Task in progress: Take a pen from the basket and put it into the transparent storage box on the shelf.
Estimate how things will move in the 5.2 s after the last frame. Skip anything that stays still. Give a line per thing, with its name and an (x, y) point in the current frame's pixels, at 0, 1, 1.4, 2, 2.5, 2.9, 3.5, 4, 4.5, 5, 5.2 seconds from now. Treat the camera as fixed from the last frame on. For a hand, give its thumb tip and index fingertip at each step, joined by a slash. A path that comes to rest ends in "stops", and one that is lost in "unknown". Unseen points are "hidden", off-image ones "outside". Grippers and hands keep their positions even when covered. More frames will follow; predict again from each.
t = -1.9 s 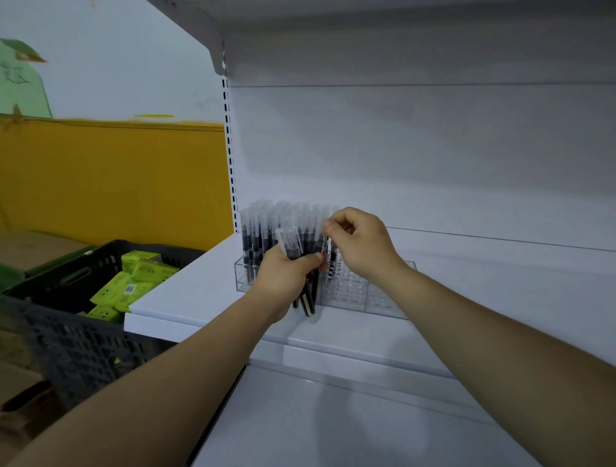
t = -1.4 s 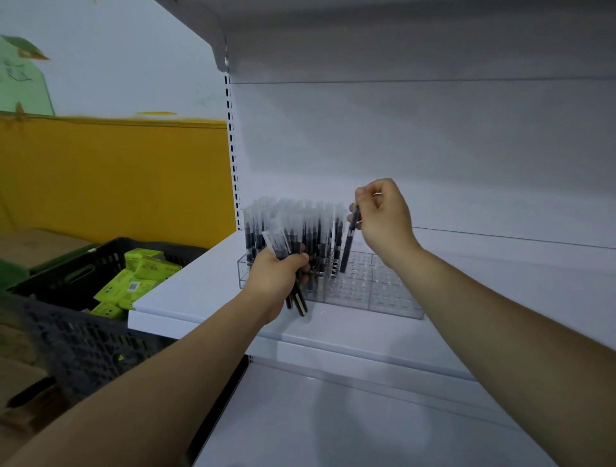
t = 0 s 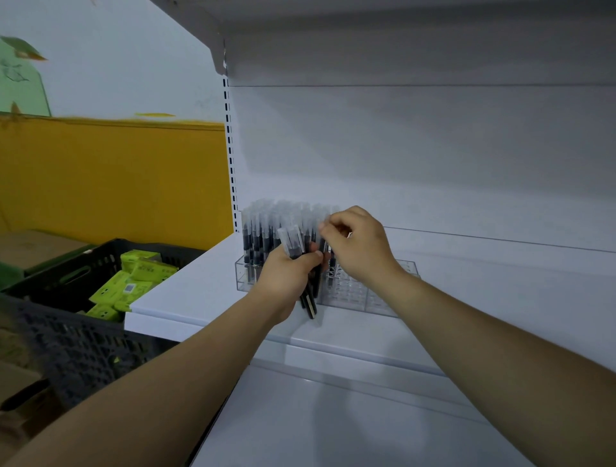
bunch of black pens: (301, 271) (287, 271) (298, 270) (288, 272) (290, 274) (301, 271) (298, 269) (296, 270) (296, 270) (311, 270) (308, 270)
black pen with clear cap: (319, 258) (333, 253) hidden hidden hidden hidden hidden hidden hidden hidden hidden
black pen with clear cap: hidden hidden (315, 261) (340, 239) (331, 251) hidden hidden hidden hidden hidden hidden
black pen with clear cap: hidden hidden hidden hidden hidden (323, 250) (362, 223) (354, 224) (345, 245) stops
black pen with clear cap: hidden hidden hidden hidden hidden hidden hidden hidden hidden (329, 252) (342, 236)
left hand: (317, 254)/(320, 254) (303, 254)/(304, 248) (317, 255)/(320, 248) (302, 247)/(303, 252) (306, 255)/(309, 250) (318, 252)/(322, 247) (306, 251)/(311, 250) (308, 251)/(311, 247) (307, 247)/(315, 245) (324, 243)/(334, 238) (320, 242)/(328, 238)
right hand: (322, 221)/(323, 231) (331, 229)/(332, 232) (321, 222)/(322, 238) (346, 205)/(343, 218) (329, 226)/(330, 224) (328, 221)/(329, 228) (371, 192)/(368, 197) (358, 201)/(356, 202) (344, 225)/(345, 230) (330, 221)/(332, 237) (347, 202)/(347, 217)

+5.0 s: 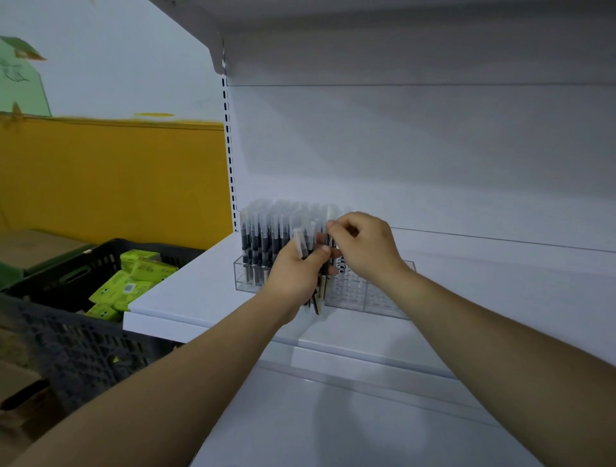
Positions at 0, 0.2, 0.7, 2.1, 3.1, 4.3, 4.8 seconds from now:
bunch of black pens: (309, 270) (306, 270) (291, 272) (298, 268) (290, 277) hidden hidden
black pen with clear cap: (327, 252) (340, 236) (356, 225) hidden hidden hidden hidden
black pen with clear cap: hidden hidden hidden (332, 251) (342, 242) hidden hidden
black pen with clear cap: hidden hidden hidden hidden hidden (353, 232) (343, 246)
black pen with clear cap: hidden hidden hidden hidden hidden (293, 275) (305, 270)
left hand: (322, 243)/(332, 238) (319, 242)/(326, 238) (300, 258)/(300, 253) (312, 246)/(319, 242) (303, 249)/(310, 258) (299, 263)/(295, 255) (310, 260)/(314, 249)
right hand: (328, 221)/(331, 237) (345, 202)/(346, 217) (362, 209)/(367, 206) (332, 217)/(334, 232) (343, 216)/(339, 221) (359, 199)/(360, 202) (342, 218)/(344, 215)

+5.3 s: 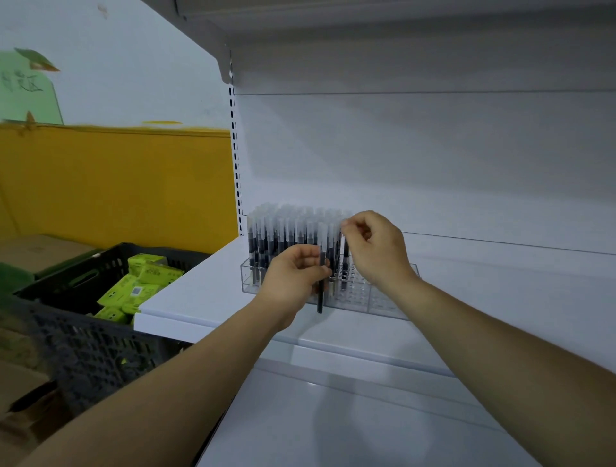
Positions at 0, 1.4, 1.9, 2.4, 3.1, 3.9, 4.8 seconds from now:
black pen with clear cap: (321, 268) (346, 257) (345, 257) hidden hidden hidden hidden
left hand: (325, 271)/(324, 254) (321, 334)/(315, 309) (322, 328)/(312, 304) (268, 313)/(253, 281) outside outside outside
right hand: (344, 221)/(344, 227) (345, 228)/(348, 229) (342, 237)/(355, 226) (276, 241)/(287, 217) (23, 449)/(55, 408) outside outside

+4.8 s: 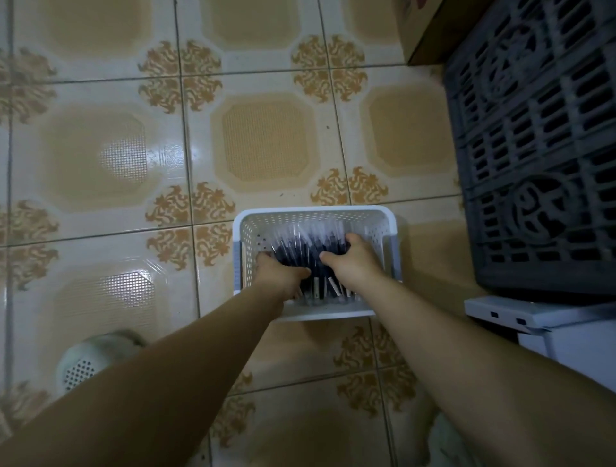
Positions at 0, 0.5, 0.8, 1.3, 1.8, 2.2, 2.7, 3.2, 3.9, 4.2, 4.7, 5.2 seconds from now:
bunch of black pens: (306, 258) (311, 261) (307, 262) (305, 259) (304, 259) (325, 245) hidden hidden hidden hidden hidden hidden
black pen with clear cap: hidden hidden hidden (327, 260) (324, 258) (357, 243) hidden hidden hidden hidden hidden hidden
left hand: (307, 270)/(275, 258) (314, 261)/(301, 254) (312, 262)/(309, 254) (312, 260)/(316, 249) (311, 254)/(315, 244) (335, 251)/(346, 226) unknown
right hand: (324, 249)/(346, 230) (320, 249)/(324, 240) (318, 250)/(317, 246) (316, 250)/(312, 247) (316, 248)/(316, 239) (343, 228)/(339, 216) unknown

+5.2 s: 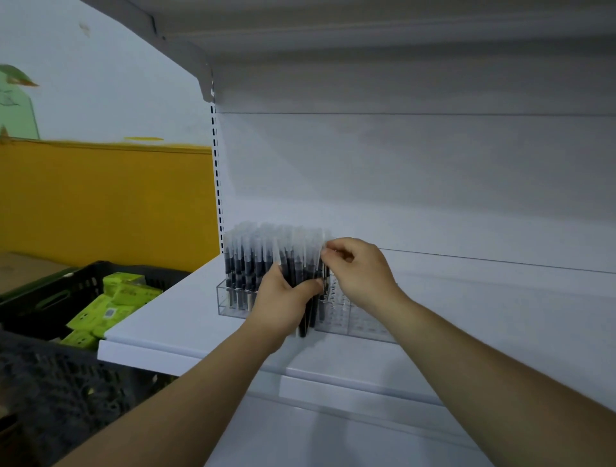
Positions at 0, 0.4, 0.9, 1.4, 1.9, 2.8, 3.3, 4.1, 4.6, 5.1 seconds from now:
black pen with clear cap: (319, 275) (329, 272) (344, 245) (341, 259) hidden hidden hidden hidden hidden hidden
black pen with clear cap: hidden hidden hidden hidden (321, 276) (340, 262) (342, 260) hidden hidden hidden
black pen with clear cap: hidden hidden hidden hidden hidden hidden hidden (324, 273) (350, 250) (347, 252)
left hand: (320, 280)/(313, 264) (327, 279)/(323, 263) (315, 284)/(305, 272) (315, 288)/(306, 272) (325, 282)/(320, 270) (305, 277)/(297, 274) (307, 284)/(305, 283) (320, 279)/(317, 275) (308, 274)/(302, 271) (310, 283)/(301, 282)
right hand: (322, 247)/(318, 245) (328, 247)/(330, 251) (350, 221)/(349, 221) (344, 237)/(343, 239) (318, 246)/(319, 260) (357, 218)/(359, 226) (349, 226)/(351, 227) (329, 238)/(326, 247) (368, 210)/(362, 218) (359, 219)/(357, 222)

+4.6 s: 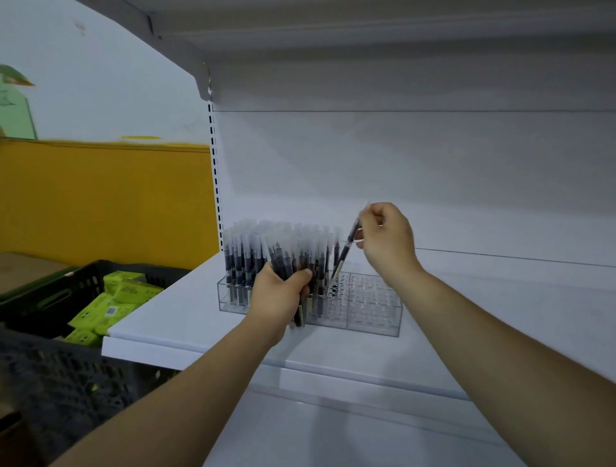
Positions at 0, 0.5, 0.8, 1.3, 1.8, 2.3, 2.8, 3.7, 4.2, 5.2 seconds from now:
bunch of black pens: (292, 272) (290, 281) (291, 282) (295, 283) (306, 273) (292, 281) (290, 282) (299, 281) (282, 281) (297, 284)
black pen with clear cap: (347, 246) (344, 248) (337, 261) (336, 262) hidden hidden hidden hidden hidden hidden
black pen with clear cap: hidden hidden hidden hidden (331, 266) (345, 247) (338, 247) hidden hidden hidden
black pen with clear cap: hidden hidden hidden hidden hidden hidden hidden (315, 280) (343, 250) (336, 267)
left hand: (306, 269)/(301, 267) (308, 278)/(300, 277) (307, 279)/(301, 274) (313, 276)/(304, 271) (323, 269)/(323, 268) (306, 279)/(291, 267) (307, 278)/(299, 271) (315, 276)/(316, 270) (298, 273)/(292, 270) (307, 275)/(287, 265)
right hand: (364, 206)/(358, 214) (356, 216)/(354, 219) (342, 230)/(342, 234) (341, 235)/(344, 238) (337, 226)/(336, 238) (353, 217)/(355, 213) (344, 216)/(345, 211) (319, 245)/(317, 253) (361, 209)/(353, 219) (341, 238)/(341, 243)

